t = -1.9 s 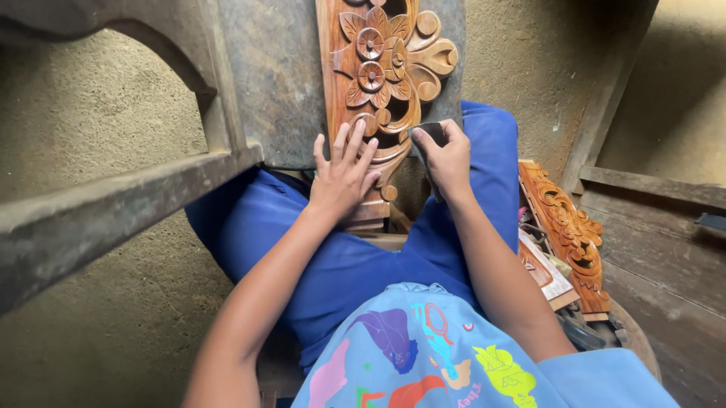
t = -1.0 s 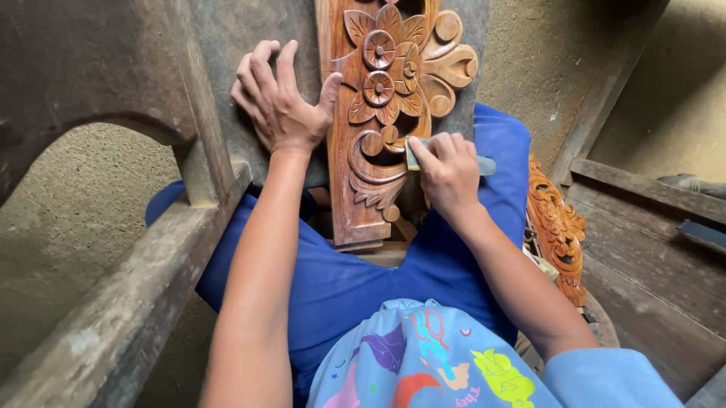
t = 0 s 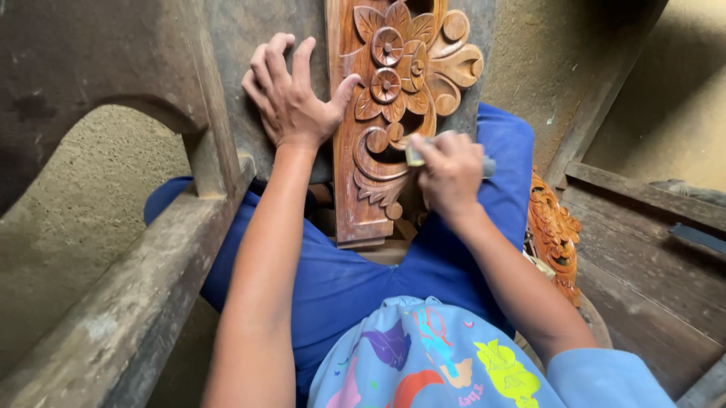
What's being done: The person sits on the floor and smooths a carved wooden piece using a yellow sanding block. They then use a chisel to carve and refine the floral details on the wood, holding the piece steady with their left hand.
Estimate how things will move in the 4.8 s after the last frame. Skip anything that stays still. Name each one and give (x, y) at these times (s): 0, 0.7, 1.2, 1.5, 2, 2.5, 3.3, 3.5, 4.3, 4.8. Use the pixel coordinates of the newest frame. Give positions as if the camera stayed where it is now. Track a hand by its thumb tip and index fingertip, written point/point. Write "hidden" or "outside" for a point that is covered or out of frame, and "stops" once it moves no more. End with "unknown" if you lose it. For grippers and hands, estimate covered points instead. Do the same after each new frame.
yellow and grey sanding block: (447, 160) (451, 157) (474, 117) (491, 102) (440, 138) (445, 136) (439, 173) (438, 149) (460, 91) (444, 116)
right hand: (419, 156)/(404, 139) (435, 149)/(420, 135) (434, 138)/(421, 127) (495, 105)/(478, 92) (439, 113)/(446, 116) (434, 118)/(446, 116) (427, 142)/(438, 144) (432, 120)/(444, 126) (431, 83)/(422, 82) (421, 110)/(410, 92)

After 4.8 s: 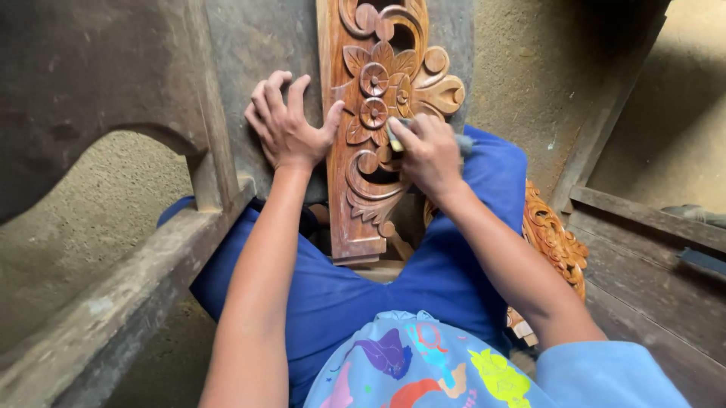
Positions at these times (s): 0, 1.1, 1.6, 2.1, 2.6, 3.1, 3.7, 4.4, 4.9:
yellow and grey sanding block: (429, 138) (430, 121) (436, 99) (448, 115) (448, 70) (397, 103) (391, 100) (392, 127) (389, 123)
right hand: (408, 133)/(396, 117) (397, 145)/(381, 125) (417, 112)/(394, 83) (410, 127)/(398, 106) (420, 84)/(409, 57) (382, 104)/(399, 99) (378, 99)/(398, 100) (379, 109)/(388, 109) (371, 133)/(355, 117)

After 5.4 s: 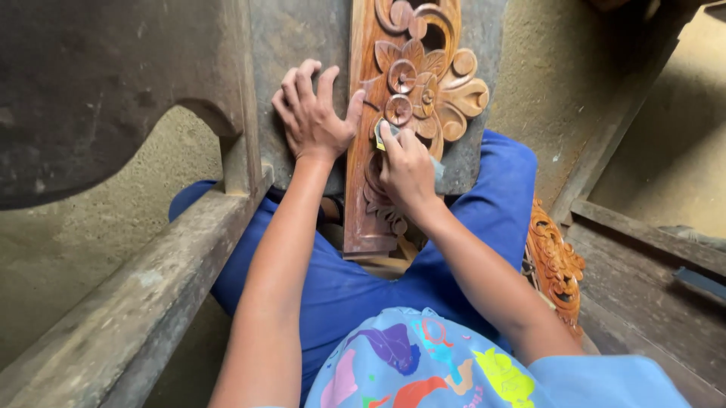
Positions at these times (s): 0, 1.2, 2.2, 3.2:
carved wooden floral panel: (405, 110) (446, 117) (440, 113) (405, 151)
yellow and grey sanding block: (404, 150) (514, 130) (469, 191) (436, 179)
left hand: (359, 88)/(334, 68) (374, 167)/(367, 132) (411, 68)/(403, 56) (386, 110)/(378, 87)
right hand: (387, 143)/(381, 114) (515, 135)/(515, 137) (482, 197)/(469, 181) (435, 171)/(442, 160)

